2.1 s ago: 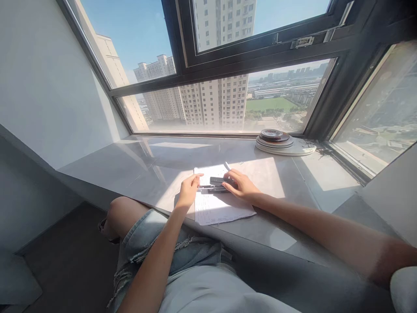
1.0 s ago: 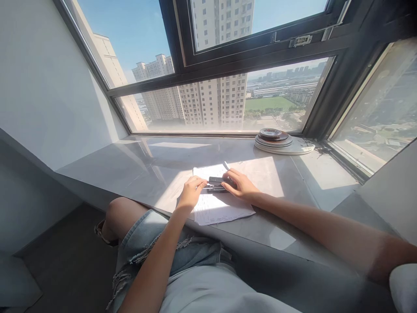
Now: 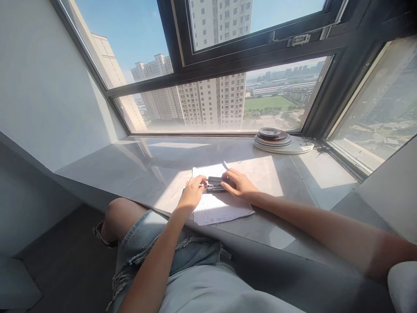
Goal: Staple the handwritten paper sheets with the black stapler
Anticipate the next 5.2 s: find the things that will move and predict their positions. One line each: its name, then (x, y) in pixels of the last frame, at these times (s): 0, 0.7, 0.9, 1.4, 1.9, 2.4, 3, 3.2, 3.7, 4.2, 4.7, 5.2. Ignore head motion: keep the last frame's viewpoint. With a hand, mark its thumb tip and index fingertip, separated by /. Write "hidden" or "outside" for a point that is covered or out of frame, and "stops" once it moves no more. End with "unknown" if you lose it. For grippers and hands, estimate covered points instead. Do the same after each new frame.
black stapler: (218, 184) (217, 184) (217, 184) (218, 184) (219, 183) (221, 184) (232, 175) (245, 173) (253, 185) (247, 188) stops
handwritten paper sheets: (220, 197) (220, 197) (220, 197) (220, 197) (220, 197) (220, 197) (220, 197) (220, 197) (209, 192) (210, 193) stops
left hand: (204, 187)/(209, 183) (203, 186)/(208, 182) (204, 187)/(209, 182) (201, 188)/(200, 193) (208, 186)/(211, 191) (191, 184)/(192, 179) (202, 191)/(205, 184) (199, 192)/(203, 184) (228, 204)/(231, 192) (217, 207)/(236, 200) (221, 210)/(238, 201) (221, 211)/(240, 201)
right hand: (222, 183)/(223, 182) (222, 183)/(223, 182) (222, 183)/(223, 182) (221, 184)/(222, 184) (221, 183)/(223, 184) (221, 186)/(226, 185) (230, 176)/(232, 172) (245, 175)/(245, 171) (254, 189)/(252, 186) (231, 187)/(238, 189) (228, 174)/(243, 184) (229, 176)/(242, 184)

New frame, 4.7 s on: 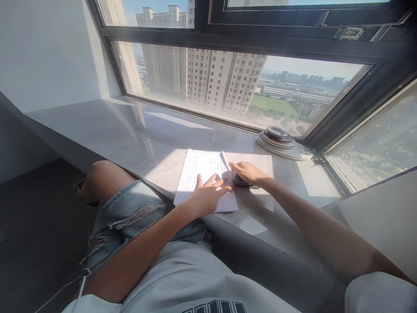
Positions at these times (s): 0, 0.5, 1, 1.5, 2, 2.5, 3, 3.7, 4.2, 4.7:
black stapler: (244, 179) (244, 179) (243, 180) (247, 181) (249, 177) (250, 177) (250, 177) (249, 175) (210, 161) (231, 176)
handwritten paper sheets: (206, 178) (206, 179) (206, 179) (206, 179) (207, 179) (207, 178) (207, 178) (207, 179) (206, 181) (239, 201)
left hand: (213, 195)/(231, 190) (212, 197)/(233, 191) (213, 196)/(232, 191) (212, 195)/(230, 193) (215, 195)/(232, 190) (216, 195)/(232, 187) (219, 192)/(230, 184) (181, 164)/(188, 159) stops
right hand: (228, 163)/(240, 176) (229, 164)/(239, 175) (230, 167)/(236, 178) (228, 176)/(231, 180) (238, 165)/(244, 173) (237, 176)/(244, 176) (238, 176)/(244, 177) (246, 182)/(244, 174) (205, 162)/(206, 158) (223, 174)/(225, 169)

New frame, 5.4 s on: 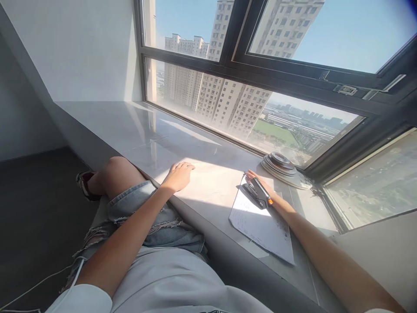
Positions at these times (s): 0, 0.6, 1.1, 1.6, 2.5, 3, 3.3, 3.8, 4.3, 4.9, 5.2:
black stapler: (257, 192) (224, 178) (199, 167) (209, 175) (205, 173) (203, 175) (203, 174) (202, 174) (204, 179) stops
handwritten paper sheets: (261, 217) (224, 200) (197, 188) (219, 195) (214, 191) stops
left hand: (187, 172)/(196, 169) (167, 163)/(170, 162) (166, 164)/(170, 163) (177, 164)/(181, 161) (196, 175)/(197, 171) (203, 183)/(201, 169) unknown

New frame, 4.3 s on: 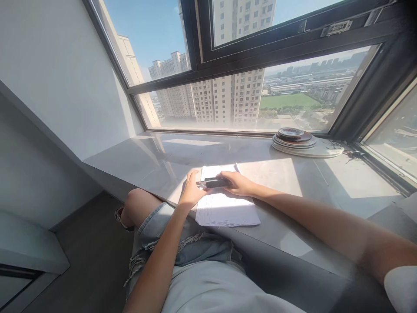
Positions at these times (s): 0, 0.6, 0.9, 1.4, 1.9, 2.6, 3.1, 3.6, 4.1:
black stapler: (217, 183) (216, 180) (216, 181) (220, 174) stops
left hand: (208, 188)/(201, 171) (203, 178)/(203, 175) (204, 179)/(204, 177) (213, 181)/(210, 179) (217, 191)/(213, 182) (216, 185)/(209, 179) (196, 167)/(195, 166) (190, 168)/(193, 164) (187, 169)/(190, 166)
right hand: (224, 187)/(220, 182) (226, 182)/(212, 177) (226, 182)/(211, 178) (222, 179)/(224, 178) (217, 195)/(212, 191) (239, 158)/(242, 161) (259, 150)/(260, 157) (261, 145)/(263, 159) (255, 152)/(260, 161)

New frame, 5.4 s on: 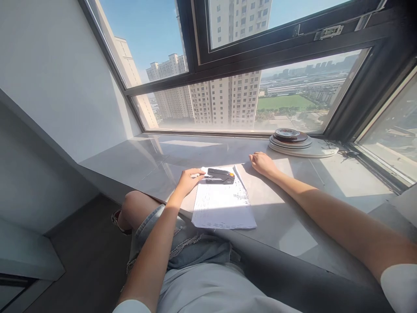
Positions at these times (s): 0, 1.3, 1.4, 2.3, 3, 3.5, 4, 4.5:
black stapler: (220, 177) (219, 176) (220, 177) (219, 176) (229, 175) (260, 180) (255, 187) (258, 188)
left hand: (203, 176)/(205, 174) (200, 178)/(200, 173) (199, 180)/(199, 175) (210, 188)/(208, 174) (212, 185)/(214, 180) (225, 188)/(228, 186) (246, 207)/(248, 194) (245, 207)/(252, 204)
right hand: (249, 156)/(252, 165) (248, 155)/(252, 164) (245, 154)/(248, 164) (220, 180)/(222, 177) (230, 178)/(230, 173) (263, 182)/(256, 176) (259, 188)/(248, 178) (254, 181)/(249, 184)

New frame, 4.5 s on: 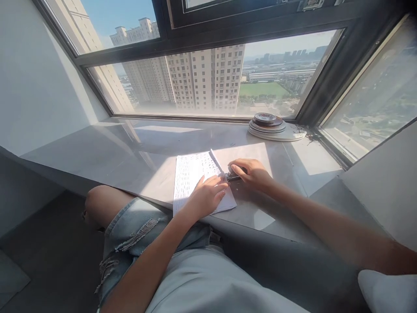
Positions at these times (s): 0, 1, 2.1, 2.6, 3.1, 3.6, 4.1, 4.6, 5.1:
left hand: (224, 193)/(231, 190) (222, 195)/(226, 187) (217, 193)/(221, 192) (216, 193)/(222, 191) (216, 193)/(222, 190) (217, 194)/(222, 191) (212, 191)/(219, 187) stops
right hand: (232, 167)/(229, 170) (232, 166)/(236, 176) (231, 183)/(228, 184) (231, 181)/(230, 185) (233, 182)/(229, 184) (229, 185)/(224, 185) (234, 175)/(233, 178) (252, 157)/(249, 158) (228, 173)/(228, 176)

